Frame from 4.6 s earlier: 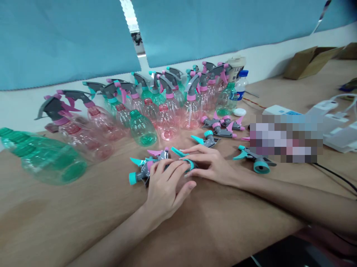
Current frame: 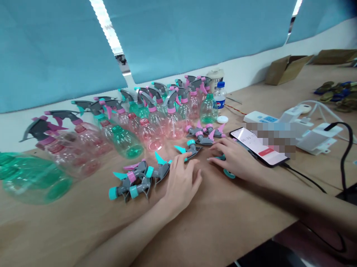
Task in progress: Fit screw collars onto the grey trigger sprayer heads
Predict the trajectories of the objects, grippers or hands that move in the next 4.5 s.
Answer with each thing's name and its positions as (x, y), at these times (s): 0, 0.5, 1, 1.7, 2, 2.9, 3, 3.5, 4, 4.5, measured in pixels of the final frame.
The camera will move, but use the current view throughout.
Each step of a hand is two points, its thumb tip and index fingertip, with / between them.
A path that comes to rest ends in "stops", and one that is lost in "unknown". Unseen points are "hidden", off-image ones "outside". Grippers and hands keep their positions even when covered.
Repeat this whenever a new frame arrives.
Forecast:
grey sprayer head with teal collar: (191, 151) (190, 149) (192, 151) (185, 153) (186, 159) (184, 169) (180, 164) stops
grey sprayer head with pink collar: (205, 140) (203, 141) (205, 142) (197, 153) (200, 157) (194, 159) (191, 169) (169, 188) (169, 188) (173, 196)
left hand: (197, 171)/(199, 164) (199, 174)/(198, 163) (200, 175)/(199, 166) (196, 177)/(194, 165) (196, 180)/(196, 174) (186, 196)/(185, 178) (180, 197)/(177, 177) (160, 192)/(162, 180) (164, 193)/(164, 184) (165, 204)/(166, 196)
right hand: (210, 158)/(211, 151) (200, 148)/(202, 139) (203, 145)/(201, 138) (193, 157)/(191, 150) (194, 165)/(187, 154) (193, 157)/(190, 159) (189, 171)/(186, 168) (165, 200)/(166, 190) (172, 191)/(165, 179) (171, 203)/(165, 190)

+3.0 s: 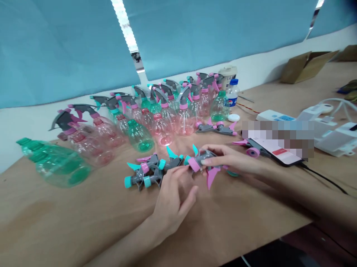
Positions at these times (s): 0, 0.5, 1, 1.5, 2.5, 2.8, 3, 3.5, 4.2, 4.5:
grey sprayer head with pink collar: (204, 161) (181, 178) (181, 178) (185, 186) (190, 176) (190, 175) (191, 176) (192, 176) (190, 178) (189, 181)
left hand: (192, 188)/(190, 169) (173, 181)/(174, 171) (177, 183)/(176, 175) (178, 192)/(179, 185) (181, 188)/(187, 172) (181, 188)/(186, 171) (181, 189)/(188, 173) (181, 189)/(188, 173) (182, 190)/(187, 179) (182, 191)/(186, 181)
right hand: (202, 162)/(199, 160) (178, 188)/(178, 180) (184, 181)/(178, 170) (184, 192)/(178, 180) (188, 179)/(181, 169) (189, 177)/(182, 169) (190, 178)/(182, 169) (189, 179)/(181, 170) (186, 183)/(181, 173) (186, 186)/(181, 176)

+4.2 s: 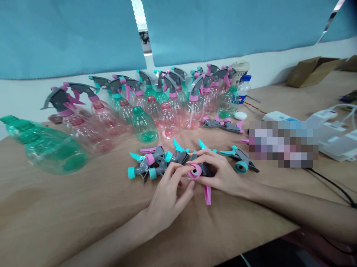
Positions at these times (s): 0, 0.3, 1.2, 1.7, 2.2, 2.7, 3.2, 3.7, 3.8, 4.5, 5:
grey sprayer head with pink collar: (200, 172) (199, 174) (202, 176) (201, 176) (201, 174) (201, 174) (201, 173) (201, 163) (202, 160) (198, 173) (200, 171)
left hand: (190, 183)/(197, 172) (191, 184)/(196, 174) (192, 184)/(196, 180) (189, 182)/(194, 184) (187, 181)/(193, 182) (189, 180)/(192, 182) (191, 178)/(192, 181) (184, 174)/(185, 169) (185, 173)/(188, 167) (181, 176)/(188, 177) (181, 177)/(185, 183)
right hand: (195, 176)/(190, 166) (194, 179)/(190, 169) (194, 182)/(190, 172) (193, 184)/(189, 171) (192, 182)/(188, 170) (193, 181)/(189, 170) (193, 181)/(187, 168) (196, 171)/(194, 157) (197, 168)/(195, 155) (196, 181)/(191, 166) (199, 180)/(192, 161)

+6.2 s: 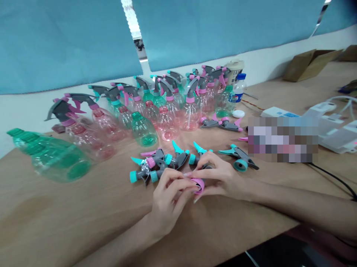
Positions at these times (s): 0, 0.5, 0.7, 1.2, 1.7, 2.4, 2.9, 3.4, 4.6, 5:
grey sprayer head with pink collar: (197, 185) (198, 184) (198, 177) (200, 172) (200, 174) (199, 177) (200, 182) stops
left hand: (191, 186)/(195, 188) (190, 186)/(197, 186) (192, 189)/(199, 177) (206, 204)/(202, 170) (201, 199)/(203, 174) (196, 194)/(201, 176) (201, 203)/(201, 175) (201, 198)/(202, 175) (207, 207)/(202, 188) (211, 209)/(206, 192)
right hand: (198, 198)/(187, 177) (198, 197)/(187, 176) (198, 187)/(189, 168) (199, 182)/(192, 165) (199, 185)/(193, 167) (196, 188)/(193, 174) (195, 183)/(194, 181) (196, 189)/(195, 179) (200, 194)/(192, 173) (201, 195)/(191, 178)

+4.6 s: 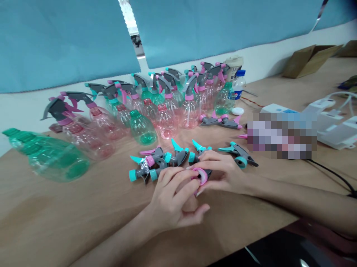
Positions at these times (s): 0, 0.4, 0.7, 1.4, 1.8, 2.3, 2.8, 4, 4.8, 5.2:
grey sprayer head with teal collar: (199, 153) (199, 153) (199, 153) (199, 153) (199, 153) (199, 153) (199, 153) (199, 153) (204, 155) (199, 160)
grey sprayer head with pink collar: (201, 177) (201, 178) (201, 182) (198, 175) (199, 170) (197, 171) (196, 172) (154, 152) (160, 144) (160, 144)
grey sprayer head with teal collar: (158, 171) (158, 171) (158, 171) (158, 171) (158, 171) (158, 171) (158, 171) (158, 171) (158, 171) (150, 177)
left hand: (206, 204)/(201, 186) (211, 206)/(205, 190) (214, 218)/(207, 194) (191, 202)/(198, 181) (186, 190)/(192, 174) (197, 194)/(199, 177) (195, 185)/(194, 171) (197, 194)/(192, 198) (206, 161)/(203, 145) (196, 169)/(190, 156)
right hand: (200, 191)/(191, 171) (201, 193)/(191, 176) (200, 197)/(189, 180) (198, 186)/(191, 170) (197, 182)/(193, 164) (196, 181)/(189, 166) (196, 179)/(188, 165) (156, 149)/(163, 140) (228, 165)/(220, 149) (219, 159)/(214, 151)

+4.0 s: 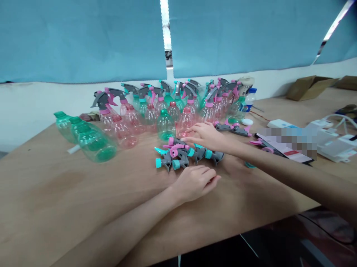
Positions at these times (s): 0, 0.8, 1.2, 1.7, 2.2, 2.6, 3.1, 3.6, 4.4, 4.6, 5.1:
grey sprayer head with teal collar: (215, 156) (219, 150) (213, 155) (210, 160) (184, 158) stops
grey sprayer head with pink collar: (178, 143) (185, 137) stops
grey sprayer head with teal collar: hidden (256, 153) (250, 152) (247, 149) (219, 147) (219, 148) (221, 147) (219, 148) (219, 149) (218, 150) (217, 152)
grey sprayer head with teal collar: (165, 161) (165, 161) (162, 157) (159, 154) stops
grey sprayer head with pink collar: (177, 151) (177, 151) (173, 147) stops
grey sprayer head with teal collar: (182, 162) (182, 162) (175, 161) (170, 162) stops
left hand: (219, 177)/(211, 183) (224, 155)/(221, 142) (213, 161)/(208, 151) (203, 166)/(205, 159) (212, 156)/(211, 148) (210, 156)/(211, 152) (214, 158)/(215, 152) (214, 158)/(214, 152) (213, 159)/(216, 152) (213, 160)/(214, 155) (213, 162)/(211, 158)
right hand: (183, 140)/(186, 135) (242, 161)/(234, 148) (233, 155)/(228, 150) (229, 150)/(225, 146) (215, 158)/(211, 148) (215, 160)/(209, 149) (217, 159)/(213, 148) (217, 159)/(212, 149) (216, 160)/(211, 149) (216, 162)/(211, 151) (215, 163)/(209, 152)

